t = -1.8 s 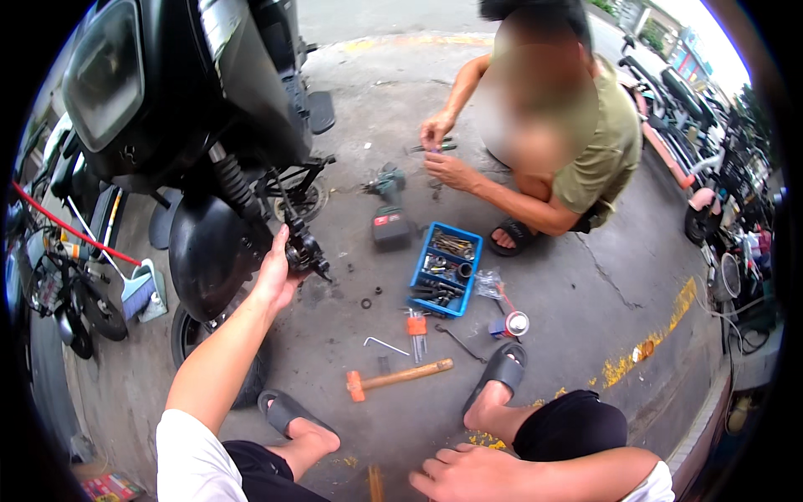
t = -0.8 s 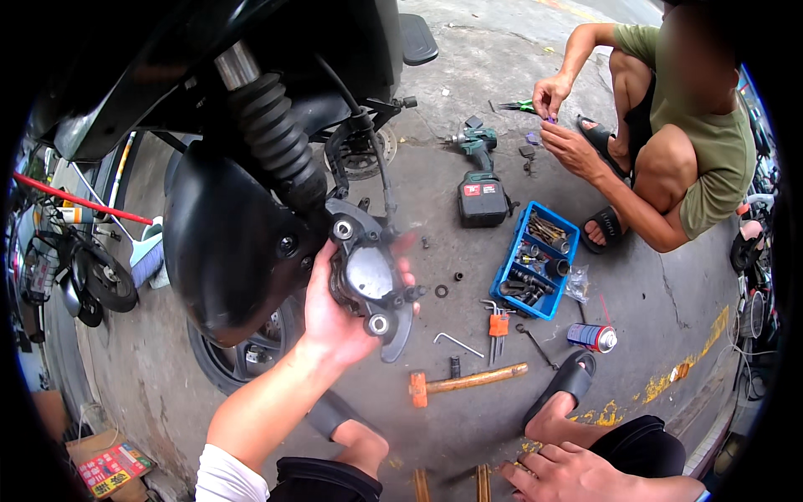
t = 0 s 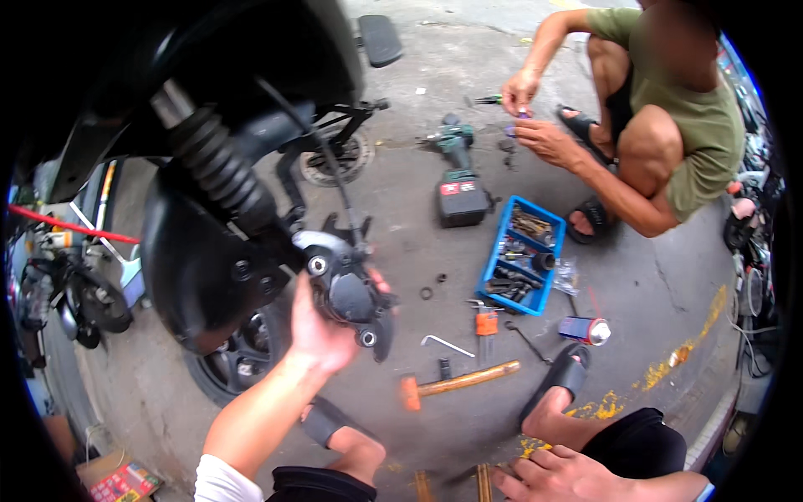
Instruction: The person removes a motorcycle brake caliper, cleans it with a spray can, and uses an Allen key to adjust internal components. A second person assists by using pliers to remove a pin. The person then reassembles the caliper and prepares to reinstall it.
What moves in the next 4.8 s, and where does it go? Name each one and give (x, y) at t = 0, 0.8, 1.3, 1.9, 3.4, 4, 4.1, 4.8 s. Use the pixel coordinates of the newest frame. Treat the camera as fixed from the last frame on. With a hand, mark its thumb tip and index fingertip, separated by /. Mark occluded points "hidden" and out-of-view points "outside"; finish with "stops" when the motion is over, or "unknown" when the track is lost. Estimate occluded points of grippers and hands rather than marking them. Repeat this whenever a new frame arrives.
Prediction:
black brake caliper: (348, 291) (372, 266) (367, 266) stops
left hand: (306, 258)/(366, 249) (333, 271)/(363, 239) (326, 265)/(356, 239) stops

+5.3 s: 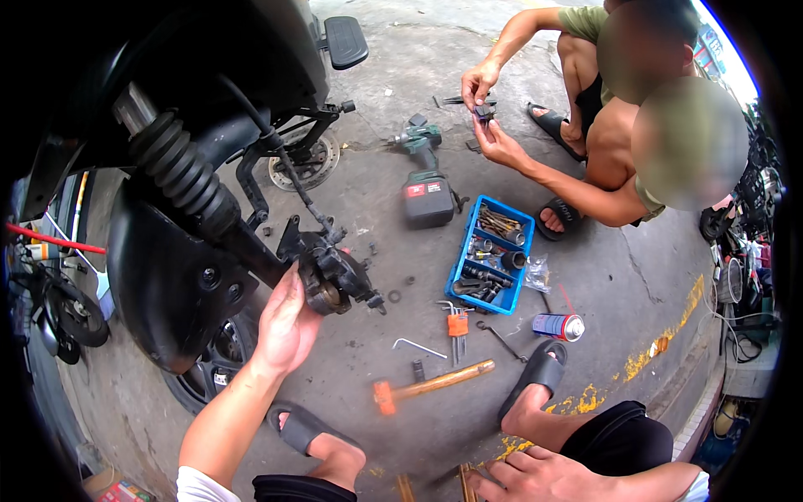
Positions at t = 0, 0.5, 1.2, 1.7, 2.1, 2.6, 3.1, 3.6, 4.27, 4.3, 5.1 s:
black brake caliper: (334, 275) (381, 262) (359, 265) (362, 263) (342, 277) (337, 279) (311, 275) (316, 280) (326, 279) (328, 277) (335, 274)
spray can with red straw: (557, 326) (557, 326) (557, 326) (557, 326) (557, 326) (557, 326) (557, 326) (530, 319) (445, 449) (444, 446) (424, 419)
left hand: (298, 274)/(330, 249) (338, 262)/(367, 244) (317, 262)/(351, 249) (335, 277)/(357, 258) (322, 285)/(343, 264) (277, 265)/(333, 250) (255, 247)/(311, 242) (260, 258)/(320, 248) (269, 265)/(334, 246) (273, 264)/(335, 244) (288, 261)/(337, 236)
right hand: (504, 496)/(489, 479) (413, 364)/(421, 313) (355, 314)/(374, 297) (362, 312)/(371, 296) (425, 320)/(460, 282) (527, 347)/(550, 347) (539, 326)/(571, 319) (527, 311)/(571, 292) (404, 464)/(454, 418) (400, 459)/(439, 416) (381, 428)/(393, 390)

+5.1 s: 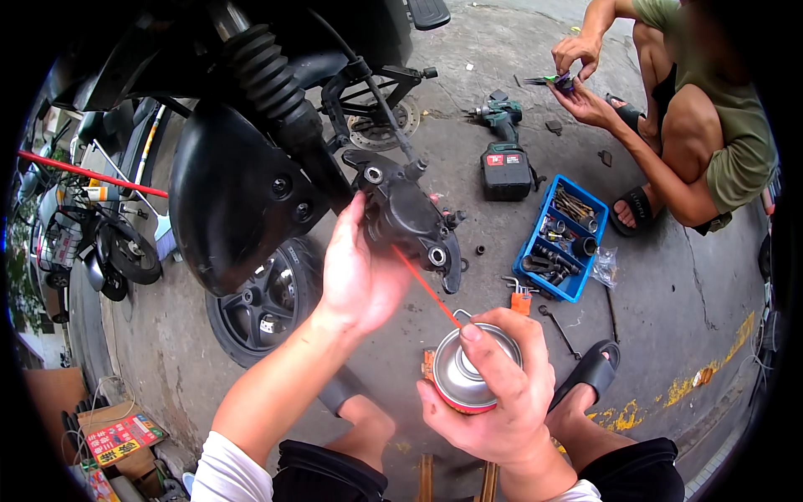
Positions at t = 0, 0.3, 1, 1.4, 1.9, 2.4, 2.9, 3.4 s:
spray can with red straw: (477, 369) (474, 367) (471, 365) (469, 365) (468, 364) (464, 361) (458, 357) (472, 363)
left hand: (358, 194)/(411, 178) (359, 195)/(415, 181) (358, 193)/(414, 179) (358, 193)/(415, 178) (356, 192)/(416, 179) (339, 189)/(415, 182) stops
right hand: (424, 383)/(449, 331) (421, 382)/(448, 329) (418, 383)/(446, 326) (415, 383)/(445, 325) (427, 378)/(459, 318) (412, 384)/(434, 319) (413, 375)/(439, 308) (421, 378)/(457, 317)

